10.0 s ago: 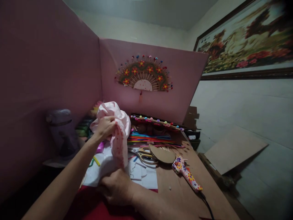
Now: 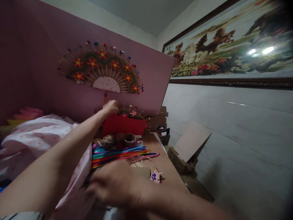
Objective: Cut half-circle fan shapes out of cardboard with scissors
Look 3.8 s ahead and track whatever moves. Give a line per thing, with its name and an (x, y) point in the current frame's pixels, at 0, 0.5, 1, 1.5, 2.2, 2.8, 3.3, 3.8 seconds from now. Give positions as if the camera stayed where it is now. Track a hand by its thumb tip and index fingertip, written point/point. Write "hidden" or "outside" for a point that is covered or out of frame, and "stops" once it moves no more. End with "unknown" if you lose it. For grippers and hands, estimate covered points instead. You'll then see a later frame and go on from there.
decorated fan with pink flowers: (126, 115) (123, 115) (122, 115) (121, 119) (122, 121) (125, 116) (135, 107) (146, 105)
long brown cardboard sheet: (153, 123) (149, 124) (148, 123) (147, 123) (131, 131) stops
left hand: (118, 112)/(118, 109) (115, 113)/(115, 110) (114, 113)/(114, 110) (116, 113)/(115, 107) (115, 114)/(115, 109) (118, 107)/(118, 100) unknown
right hand: (94, 180)/(98, 181) (148, 117)/(148, 114) unknown

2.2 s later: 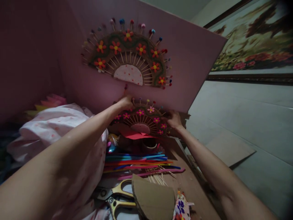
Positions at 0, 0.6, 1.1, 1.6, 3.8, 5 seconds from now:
decorated fan with pink flowers: (141, 119) (145, 113) (161, 104) (193, 102) hidden hidden
left hand: (134, 109)/(134, 103) (139, 101)/(140, 93) unknown
right hand: (162, 116)/(164, 114) (170, 110)/(173, 111) (206, 91)/(208, 91) (210, 174)/(208, 171) unknown

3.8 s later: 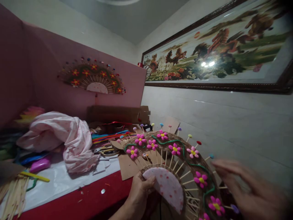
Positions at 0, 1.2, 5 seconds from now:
decorated fan with pink flowers: (173, 171) (168, 164) hidden
left hand: (157, 176)/(155, 170) (159, 168)/(156, 165) (118, 191)/(113, 181)

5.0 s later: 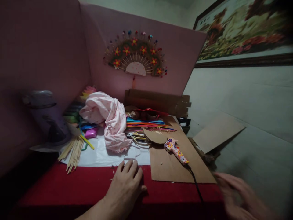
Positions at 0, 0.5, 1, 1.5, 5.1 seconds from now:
pink dotted cloth: (109, 119) (98, 116) (101, 119) (97, 112) (126, 88)
left hand: (145, 184)/(142, 171) (120, 129)/(115, 125) (114, 117)/(112, 116) (113, 113)/(116, 119) unknown
right hand: (217, 180)/(216, 177) (123, 145)/(128, 142) (128, 135)/(127, 135) (136, 124)/(140, 129) (167, 54)/(171, 68)

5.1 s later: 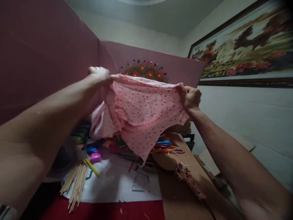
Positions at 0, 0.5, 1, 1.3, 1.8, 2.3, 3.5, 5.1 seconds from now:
pink dotted cloth: (137, 111) (126, 114) (112, 118) (123, 149) (122, 143) (121, 143) (120, 147) (119, 164)
long brown cardboard sheet: (176, 127) (176, 127) (176, 127) (176, 127) (158, 120) (158, 120) (164, 124) (164, 124)

